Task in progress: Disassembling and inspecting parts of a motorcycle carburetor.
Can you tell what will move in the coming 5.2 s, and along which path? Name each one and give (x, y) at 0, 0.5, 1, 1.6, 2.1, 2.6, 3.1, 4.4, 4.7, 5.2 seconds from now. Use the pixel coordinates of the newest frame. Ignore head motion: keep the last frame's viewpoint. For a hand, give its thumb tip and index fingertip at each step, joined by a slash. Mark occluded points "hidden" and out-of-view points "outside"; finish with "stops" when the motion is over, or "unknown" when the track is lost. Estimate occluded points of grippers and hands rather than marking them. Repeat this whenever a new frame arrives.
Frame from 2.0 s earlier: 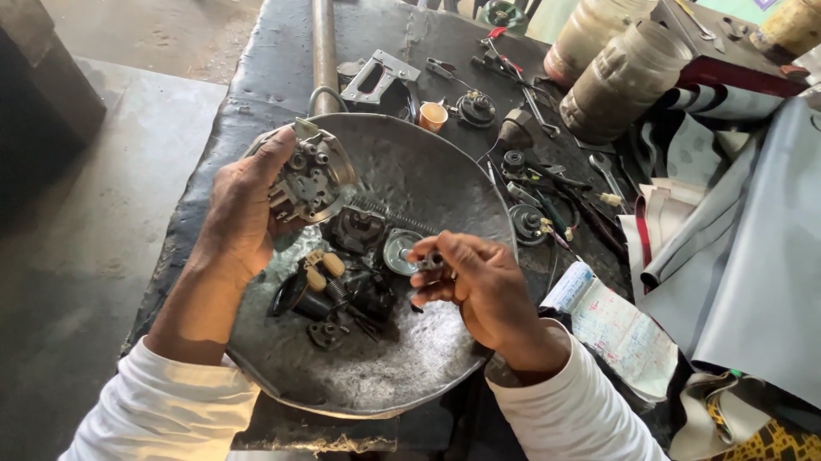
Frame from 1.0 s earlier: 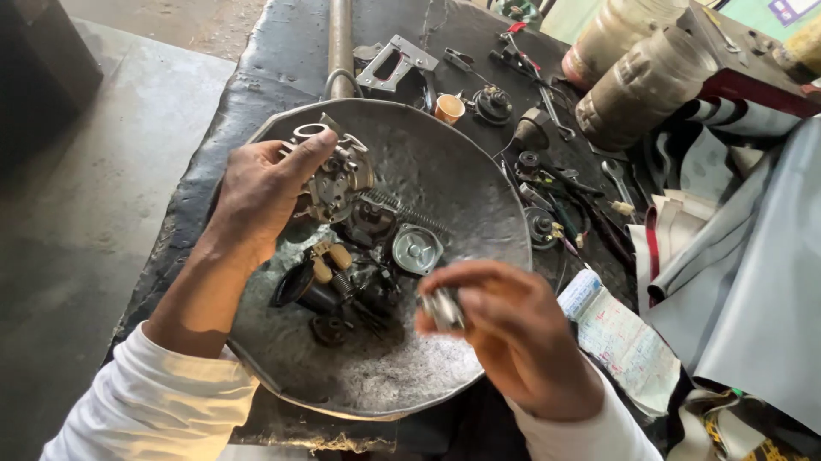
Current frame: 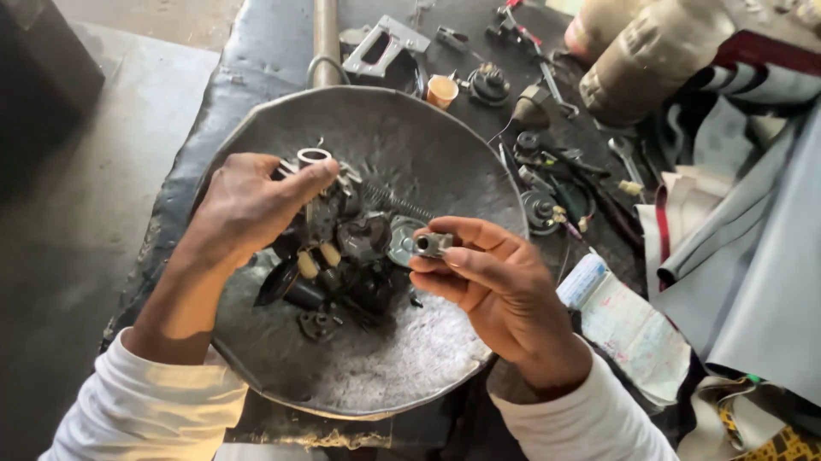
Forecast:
metal carburetor body: (321, 199) (324, 207) (310, 183) stops
small metal jet block: (432, 245) (432, 233) (425, 247) (415, 258) (402, 243) (411, 235) stops
left hand: (329, 171)/(304, 205) (340, 188)/(278, 216) (406, 252)/(393, 206) (410, 257)/(415, 245) (391, 224)/(393, 219) (391, 229)/(400, 211) (389, 222)/(401, 210) (394, 226)/(398, 227) (391, 226)/(397, 217) (394, 240)/(396, 220)
right hand: (462, 246)/(438, 225) (462, 226)/(447, 237) (447, 237)/(430, 234) (446, 228)/(421, 241) (418, 259)/(410, 249) (432, 248)/(417, 251) (442, 240)/(428, 237) (438, 236)/(415, 250) (439, 243)/(410, 243) (412, 261)/(409, 222)

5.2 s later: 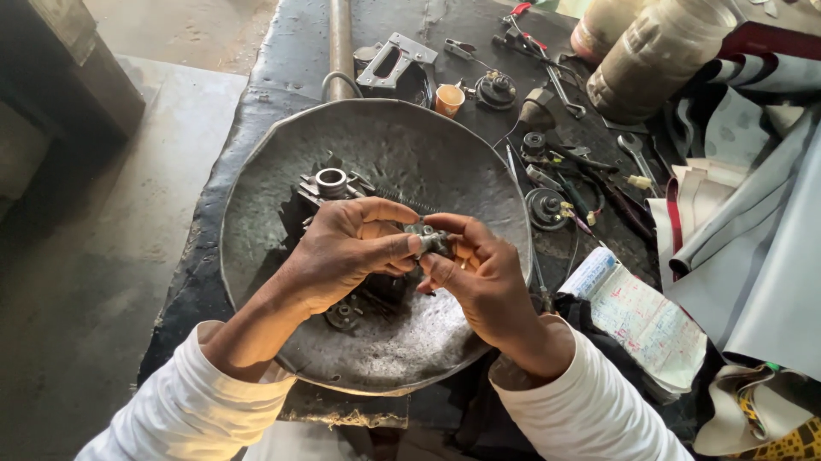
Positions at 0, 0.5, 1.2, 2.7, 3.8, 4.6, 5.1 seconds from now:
small metal jet block: (427, 241) (426, 236) (426, 236) (424, 256) (429, 299) (417, 284) (429, 282)
orange-handled screwdriver: (539, 279) (539, 279) (539, 279) (563, 299) hidden (583, 267) (583, 267)
thin metal wire: (573, 254) (573, 254) (573, 254) (573, 254) (546, 220) (473, 348) (449, 285)
left hand: (412, 240)/(414, 223) (402, 224)/(411, 225) (406, 240)/(410, 216) (406, 271)/(412, 240) (405, 302)/(413, 277) (415, 295)/(402, 233) (424, 303)/(399, 232)
right hand: (430, 259)/(427, 224) (439, 255)/(432, 222) (448, 246)/(442, 221) (571, 357)/(595, 348) (557, 228)/(548, 216) (505, 311)/(513, 301) (464, 307)/(474, 301)

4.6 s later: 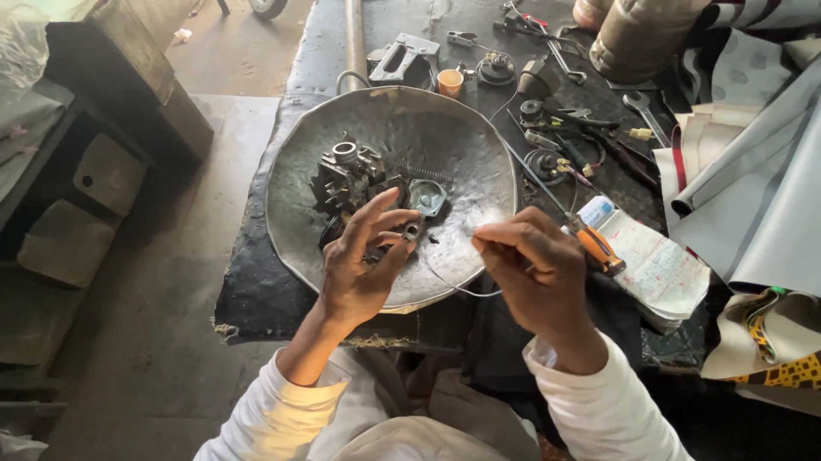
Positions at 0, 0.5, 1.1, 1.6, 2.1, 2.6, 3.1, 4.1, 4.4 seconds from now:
small metal jet block: (409, 233) (417, 228) (426, 236) (429, 234) (450, 235) (451, 241) (459, 238) (452, 240) (446, 251)
thin metal wire: (464, 289) (438, 234) (442, 235) (445, 237) (467, 276) (487, 313) (507, 349) (467, 258) (475, 260)
left hand: (410, 245)/(392, 189) (415, 247)/(388, 188) (416, 253)/(405, 200) (419, 247)/(413, 200) (467, 255)/(413, 185) (484, 254)/(421, 188) (440, 246)/(450, 230) (424, 246)/(446, 226) (419, 247)/(445, 229)
right hand: (479, 245)/(482, 233) (442, 241)/(447, 233) (449, 243)/(453, 235) (453, 247)/(452, 237) (471, 247)/(459, 246) (476, 262)/(463, 263) (472, 258)/(468, 266) (461, 270)/(468, 268) (486, 268)/(494, 263)

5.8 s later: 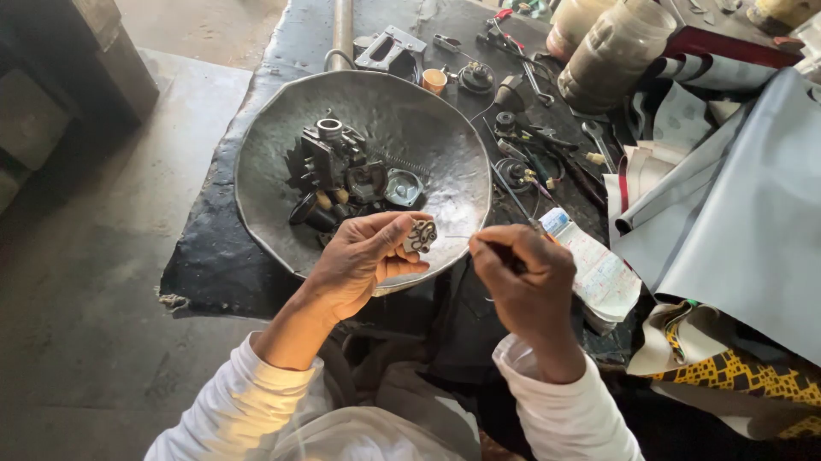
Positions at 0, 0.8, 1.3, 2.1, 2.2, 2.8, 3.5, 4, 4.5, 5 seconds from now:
metal carburetor body: (330, 152) (330, 152) (330, 152) (330, 152) (330, 152) (330, 152) (330, 152) (326, 143) (390, 107) (388, 127)
small metal jet block: (419, 236) (423, 235) (420, 231) (420, 229) (419, 231) (408, 219) (419, 214) (460, 195) (429, 119) (418, 131)
thin metal wire: (462, 237) (452, 240) (445, 242) (438, 244) (435, 247) (491, 302) (514, 209) stops
left hand: (401, 217)/(426, 221) (404, 223)/(423, 220) (398, 221)/(420, 212) (419, 255)/(407, 201) (419, 255)/(410, 203) (388, 223)/(404, 205) (377, 194)/(388, 196) (342, 142)/(332, 127) (377, 84)/(385, 80) (372, 111)/(383, 106)
right hand: (477, 242)/(480, 241) (432, 263)/(433, 251) (452, 252)/(457, 242) (439, 255)/(447, 248) (438, 259)/(442, 253) (518, 214)/(518, 209) (421, 239)/(430, 199) (478, 210)/(465, 173) (438, 126)/(435, 109) (424, 141)/(432, 122)

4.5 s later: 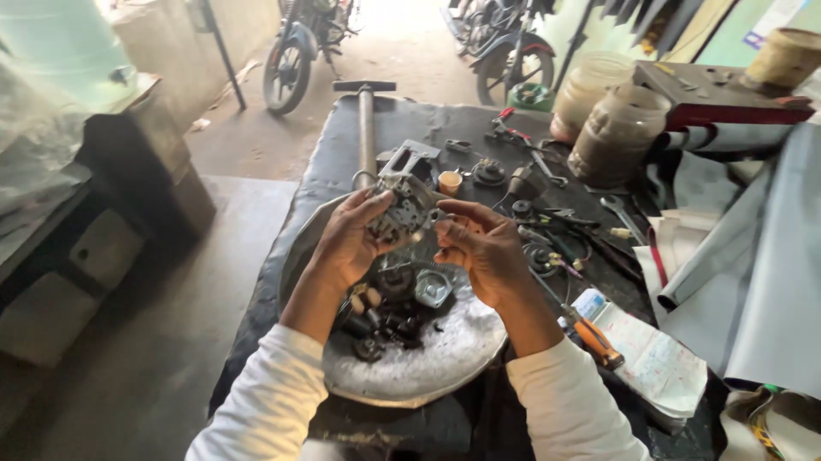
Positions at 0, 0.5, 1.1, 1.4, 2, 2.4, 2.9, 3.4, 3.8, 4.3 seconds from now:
metal carburetor body: (399, 211) (393, 222) (392, 220) (392, 223) (398, 225) (396, 220) (391, 224) (383, 223) stops
small metal jet block: (436, 218) (427, 228) (415, 231) (415, 233) (454, 216) (414, 238) (463, 218) (457, 220) (453, 224) (436, 233)
left hand: (386, 193)/(394, 187) (384, 215)/(395, 208) (388, 216)/(397, 211) (389, 216)/(399, 214) (382, 215)/(398, 211) stops
right hand: (444, 224)/(441, 207) (433, 237)/(440, 218) (422, 241)/(428, 221) (423, 241)/(426, 225) (462, 219)/(467, 214) (423, 246)/(430, 236) (478, 224)/(470, 220) (471, 227)/(464, 224) (467, 230)/(459, 223) (452, 233)/(450, 225)

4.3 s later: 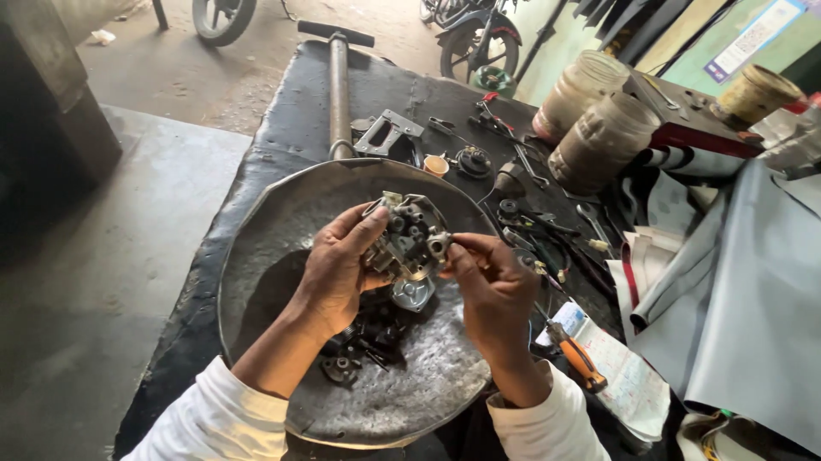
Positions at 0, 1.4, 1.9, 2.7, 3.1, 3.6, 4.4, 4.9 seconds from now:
metal carburetor body: (403, 236) (395, 228) (359, 216) (357, 217) (365, 210) (373, 217) (385, 220) (404, 243)
small metal jet block: (437, 246) (418, 248) (365, 232) (363, 235) (365, 224) (374, 231) (386, 234) (413, 245)
left hand: (377, 212)/(394, 207) (417, 248)/(399, 206) (354, 204)/(349, 193) (354, 195)/(353, 195) (354, 191)/(357, 192) (365, 204)/(366, 197) (379, 203)/(381, 202) (408, 224)/(405, 227)
right hand: (457, 247)/(454, 237) (432, 260)/(440, 248) (434, 294)/(433, 285) (425, 335)/(403, 329) (424, 331)/(409, 319) (417, 330)/(412, 322) (433, 271)/(422, 258) (431, 256)/(432, 244)

